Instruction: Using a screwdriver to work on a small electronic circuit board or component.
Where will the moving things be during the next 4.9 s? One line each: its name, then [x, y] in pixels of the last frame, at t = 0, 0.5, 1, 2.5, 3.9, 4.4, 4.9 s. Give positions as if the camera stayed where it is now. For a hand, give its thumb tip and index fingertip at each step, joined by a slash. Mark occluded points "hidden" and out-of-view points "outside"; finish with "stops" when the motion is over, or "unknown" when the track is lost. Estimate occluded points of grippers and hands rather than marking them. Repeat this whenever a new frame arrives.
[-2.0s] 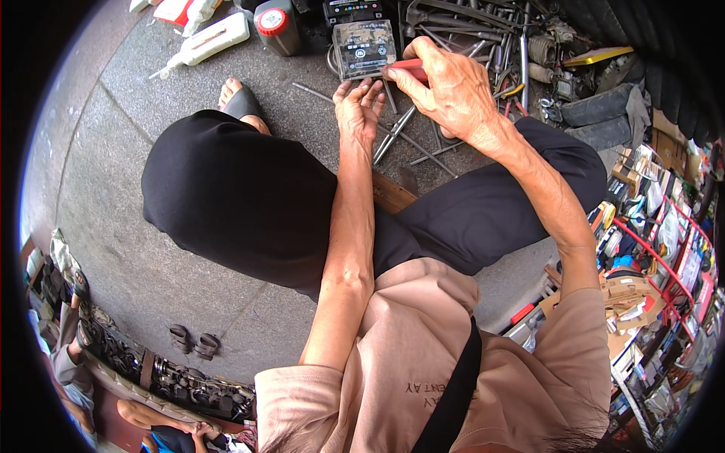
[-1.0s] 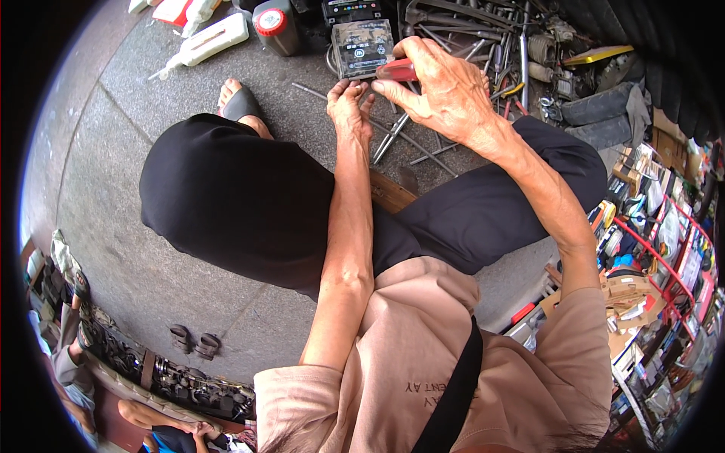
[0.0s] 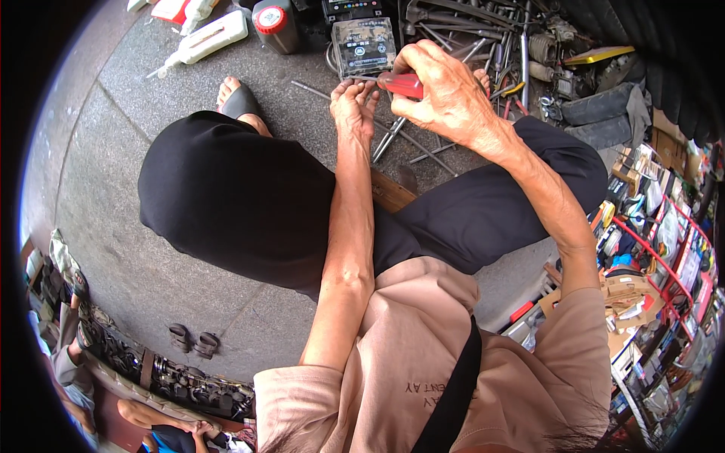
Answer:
red-handled screwdriver: [399, 84] [397, 87] [401, 76] hidden [450, 79] [444, 80] [446, 59]
left hand: [359, 85]/[349, 78] [355, 84]/[344, 78] [356, 84]/[347, 78] [340, 54]/[337, 48] [384, 98]/[389, 78] [384, 101]/[389, 79] [382, 107]/[385, 77]
right hand: [398, 96]/[406, 67] [398, 100]/[403, 73] [400, 85]/[411, 65] [495, 100]/[501, 86] [459, 88]/[462, 79] [454, 90]/[456, 79] [454, 69]/[463, 61]

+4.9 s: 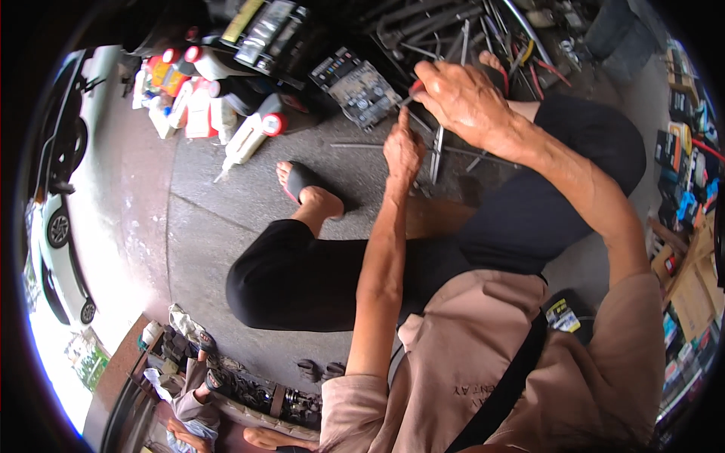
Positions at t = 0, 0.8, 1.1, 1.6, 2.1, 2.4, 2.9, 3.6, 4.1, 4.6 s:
red-handled screwdriver: [416, 88] hidden hidden [429, 98] [416, 98] [418, 95] [409, 99] [412, 92] stops
left hand: [416, 137]/[404, 109] [292, 160]/[285, 153] [307, 96]/[301, 93] [288, 160]/[279, 140] [301, 152]/[292, 139] [294, 156]/[287, 140] [294, 152]/[285, 141] [286, 152]/[279, 137] stops
right hand: [427, 93]/[431, 80] [407, 89]/[408, 70] [453, 56]/[466, 49] [435, 99]/[452, 85] [417, 97]/[436, 79] [420, 95]/[438, 79] [405, 93]/[428, 80] [409, 92]/[421, 68] [417, 93]/[412, 74] [417, 89]/[408, 73]

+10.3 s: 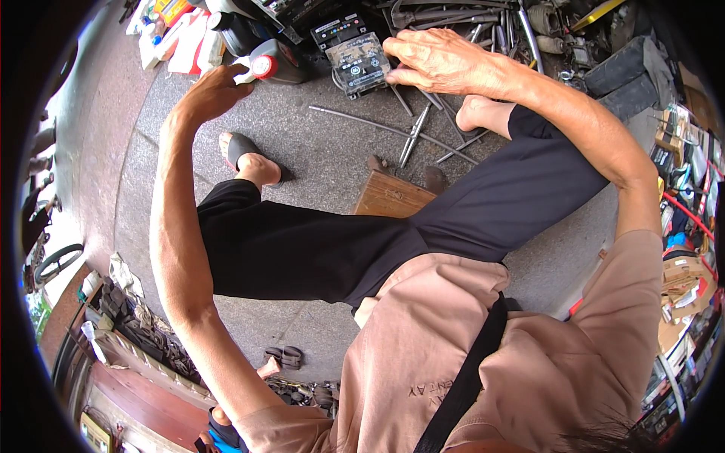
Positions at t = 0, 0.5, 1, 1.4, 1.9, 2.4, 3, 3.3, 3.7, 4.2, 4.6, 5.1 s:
red-handled screwdriver: [398, 71] [415, 68] [403, 68] [402, 69] [402, 69] [399, 64] [395, 77] [398, 71] [403, 62] [401, 63] [403, 71] [405, 70]
left hand: [251, 85]/[248, 71] [270, 87]/[262, 80] [267, 90]/[260, 80] [262, 92]/[258, 83] [262, 92]/[258, 85] [254, 77]/[233, 43] unknown
right hand: [397, 72]/[402, 55] [418, 72]/[409, 43] [420, 70]/[410, 46] [416, 70]/[406, 46] [415, 72]/[404, 45] [404, 70]/[407, 47] [401, 78]/[403, 53] [413, 63]/[397, 44] [409, 56]/[411, 41] [412, 57]/[416, 42] [414, 66]/[410, 51] [412, 67]/[403, 53]

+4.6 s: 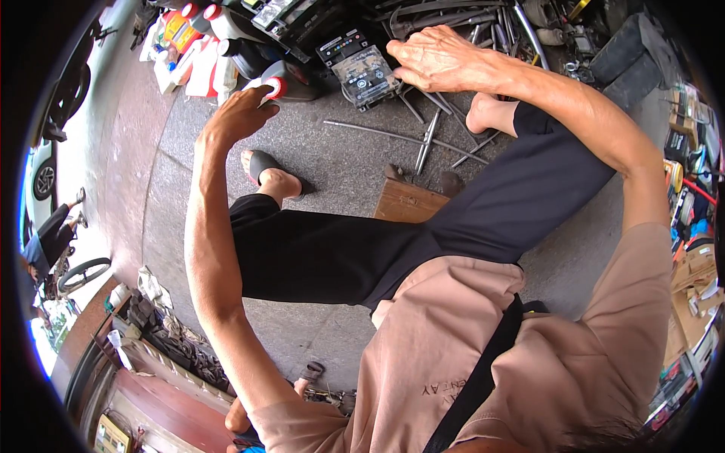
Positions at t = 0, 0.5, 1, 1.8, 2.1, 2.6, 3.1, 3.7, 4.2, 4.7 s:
red-handled screwdriver: [403, 79] [404, 78] [406, 72] [407, 68] [409, 61] [420, 35] [412, 22] [409, 44] [416, 55] [413, 59]
left hand: [275, 109]/[273, 92] [273, 103]/[270, 86] [271, 103]/[267, 86] [271, 103]/[268, 88] [272, 104]/[269, 88] [320, 102]/[325, 87] [322, 107]/[328, 103] [323, 114]/[319, 100] [294, 118]/[290, 102] [292, 114]/[288, 104]
right hand: [413, 73]/[407, 59] [411, 74]/[401, 62] [412, 74]/[406, 59] [409, 65]/[413, 51] [410, 59]/[419, 48] [435, 12]/[437, 16] outside/[434, 1] [420, 23]/[424, 21] [416, 55]/[427, 48] [412, 57]/[424, 52]

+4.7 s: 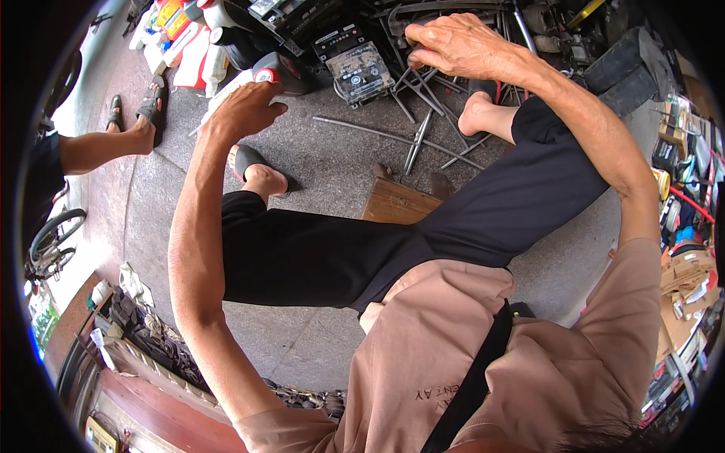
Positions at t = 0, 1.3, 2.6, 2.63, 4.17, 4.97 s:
red-handled screwdriver: [415, 57] [401, 86] [399, 78] stops
right hand: [414, 54]/[427, 50] [402, 80]/[406, 65] [412, 77]/[402, 61] stops

